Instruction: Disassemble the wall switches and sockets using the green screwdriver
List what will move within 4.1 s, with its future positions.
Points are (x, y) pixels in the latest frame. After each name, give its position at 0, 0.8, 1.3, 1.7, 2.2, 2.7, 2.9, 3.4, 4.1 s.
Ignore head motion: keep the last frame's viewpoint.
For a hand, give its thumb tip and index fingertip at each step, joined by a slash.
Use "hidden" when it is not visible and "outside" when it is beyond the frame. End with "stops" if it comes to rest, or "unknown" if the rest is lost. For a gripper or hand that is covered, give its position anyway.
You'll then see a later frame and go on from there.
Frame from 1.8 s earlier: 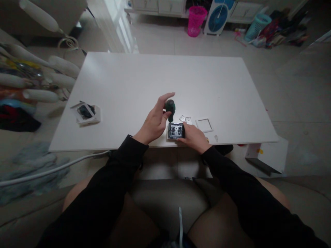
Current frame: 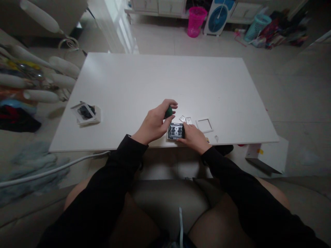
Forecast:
green screwdriver: (169, 112) (171, 110) (152, 113) (153, 120) (154, 120) (153, 121) (153, 118) (150, 123) (150, 123)
white switch rocker: (189, 121) (189, 121) (189, 121) (189, 121) (189, 122) (191, 119) (188, 116) (180, 116) (181, 124)
left hand: (173, 117)/(177, 106) (171, 117)/(175, 93) (157, 115)/(155, 108) (155, 123)/(155, 119) (156, 123)/(154, 118) (150, 126)/(152, 118) (152, 124)/(152, 116) (178, 117)/(176, 113) (179, 125)/(180, 119)
right hand: (178, 139)/(182, 126) (178, 139)/(182, 126) (177, 139)/(181, 126) (189, 137)/(189, 129) (187, 136)/(186, 130) (191, 126)/(188, 125) (190, 122)/(185, 122) (183, 121)/(187, 116) (183, 131)/(180, 120)

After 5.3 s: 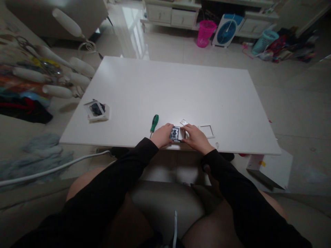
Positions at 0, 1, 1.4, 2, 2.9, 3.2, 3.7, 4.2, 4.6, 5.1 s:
right hand: (182, 140)/(179, 131) (183, 139)/(180, 131) (181, 140)/(180, 132) (180, 139)/(180, 131) (180, 139)/(180, 131) (180, 140)/(180, 130) (180, 140)/(180, 130) (191, 133)/(187, 129) stops

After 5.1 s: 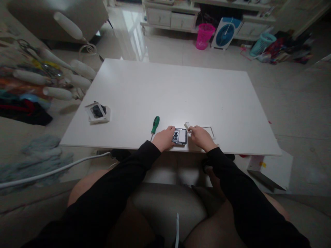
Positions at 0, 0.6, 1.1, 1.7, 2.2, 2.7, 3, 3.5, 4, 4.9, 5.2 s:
white switch rocker: (188, 126) (193, 127) (187, 127) (185, 132) (183, 134) (180, 135) stops
left hand: (173, 143)/(176, 131) (176, 143)/(178, 129) (185, 127)/(184, 124) (183, 133)/(184, 126) (181, 140)/(184, 130) (177, 141)/(181, 132) stops
right hand: (193, 133)/(188, 131) (197, 129)/(197, 126) (189, 132)/(193, 129) (186, 139)/(182, 128) (186, 139)/(183, 130) (187, 145)/(180, 140) (185, 146)/(179, 141) stops

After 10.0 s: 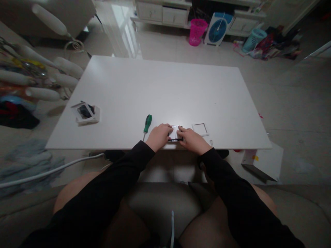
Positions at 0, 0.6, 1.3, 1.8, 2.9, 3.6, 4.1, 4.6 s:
left hand: (169, 137)/(171, 136) (169, 138)/(171, 137) (169, 138)/(171, 137) (169, 138)/(171, 137) (170, 138)/(170, 130) stops
right hand: (181, 141)/(176, 135) (180, 142)/(176, 135) (180, 142)/(176, 135) (179, 139)/(177, 136) (182, 137)/(181, 132) stops

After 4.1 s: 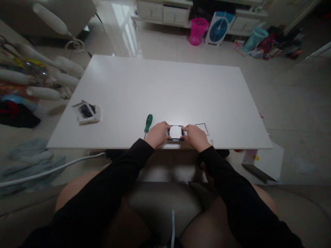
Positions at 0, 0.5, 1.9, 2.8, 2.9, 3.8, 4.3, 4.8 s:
right hand: (182, 137)/(182, 130) (182, 136)/(182, 130) (182, 137)/(182, 129) (183, 135)/(182, 131) (184, 135)/(182, 133) (184, 142)/(181, 139) (185, 142)/(179, 135) (191, 142)/(192, 137)

